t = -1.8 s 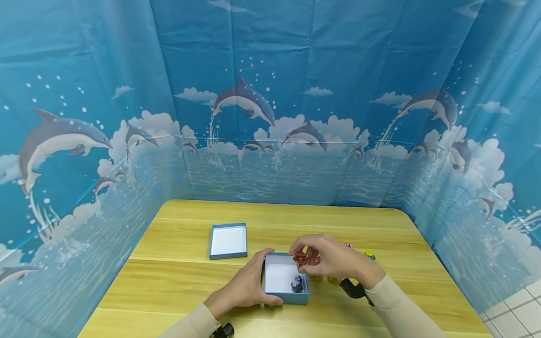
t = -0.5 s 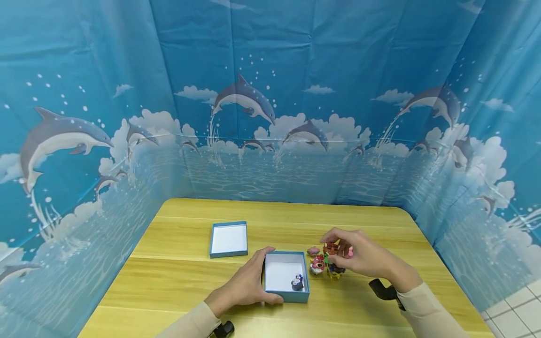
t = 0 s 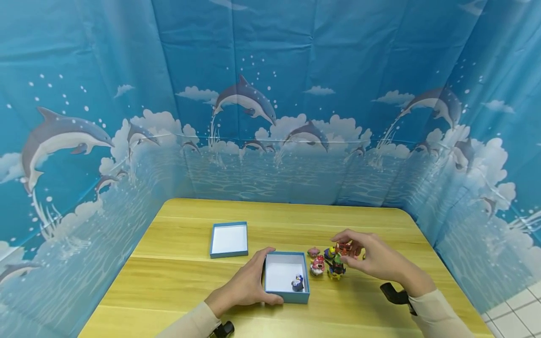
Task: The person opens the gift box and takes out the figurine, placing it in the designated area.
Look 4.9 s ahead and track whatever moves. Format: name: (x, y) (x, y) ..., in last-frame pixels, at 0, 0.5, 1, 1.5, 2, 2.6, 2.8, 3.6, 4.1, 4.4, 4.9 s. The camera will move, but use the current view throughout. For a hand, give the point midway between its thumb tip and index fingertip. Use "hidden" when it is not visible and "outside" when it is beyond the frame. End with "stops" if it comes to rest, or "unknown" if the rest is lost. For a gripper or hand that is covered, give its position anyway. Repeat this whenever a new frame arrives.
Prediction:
red figurine with green accents: (346, 249) (356, 250) (360, 257) (357, 265) stops
right hand: (343, 250) (354, 251) (357, 258) (358, 269) (358, 270) (358, 269) (358, 270) (360, 270) (361, 267) (360, 263) (349, 259)

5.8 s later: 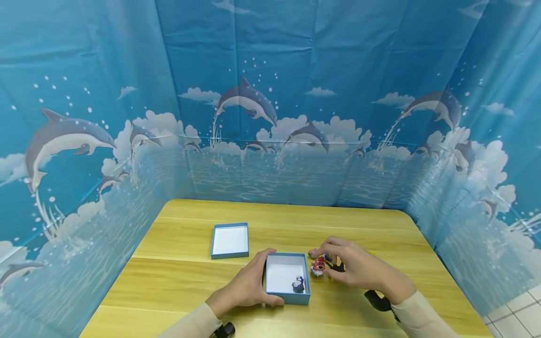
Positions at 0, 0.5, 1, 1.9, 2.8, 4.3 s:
gray-blue and white figurine: (298, 285) (298, 285) (298, 285) (298, 285) (291, 279) (288, 271)
right hand: (325, 264) (315, 269) (304, 276) (302, 289) (295, 284) (290, 275)

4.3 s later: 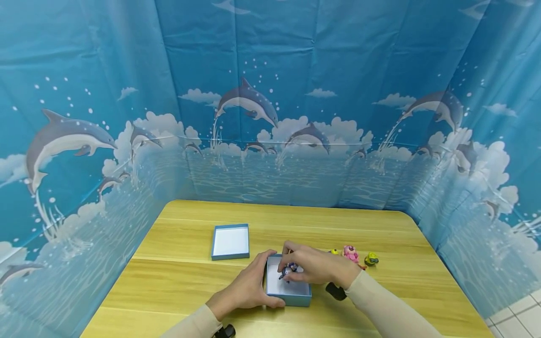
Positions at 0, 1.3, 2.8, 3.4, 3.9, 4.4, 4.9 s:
gray-blue and white figurine: (288, 272) (294, 263) (322, 259) (337, 257) (350, 256) (361, 257) (375, 258)
right hand: (290, 277) (297, 266) (326, 260) (341, 258) (352, 258) (364, 257) (376, 257)

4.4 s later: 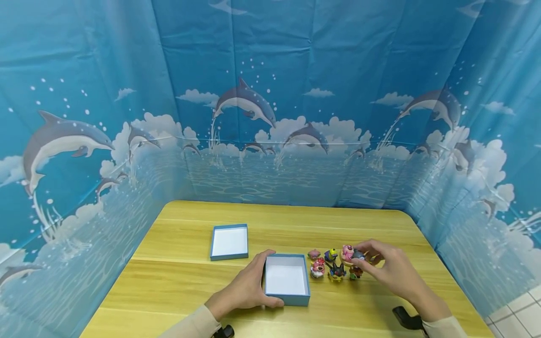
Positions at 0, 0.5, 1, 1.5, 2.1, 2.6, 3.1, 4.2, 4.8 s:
gray-blue and white figurine: (358, 255) (372, 256) (378, 262) (379, 268) (376, 274) stops
right hand: (361, 256) (374, 255) (381, 259) (383, 266) (381, 272) (380, 272) (381, 271) (383, 267) (381, 260)

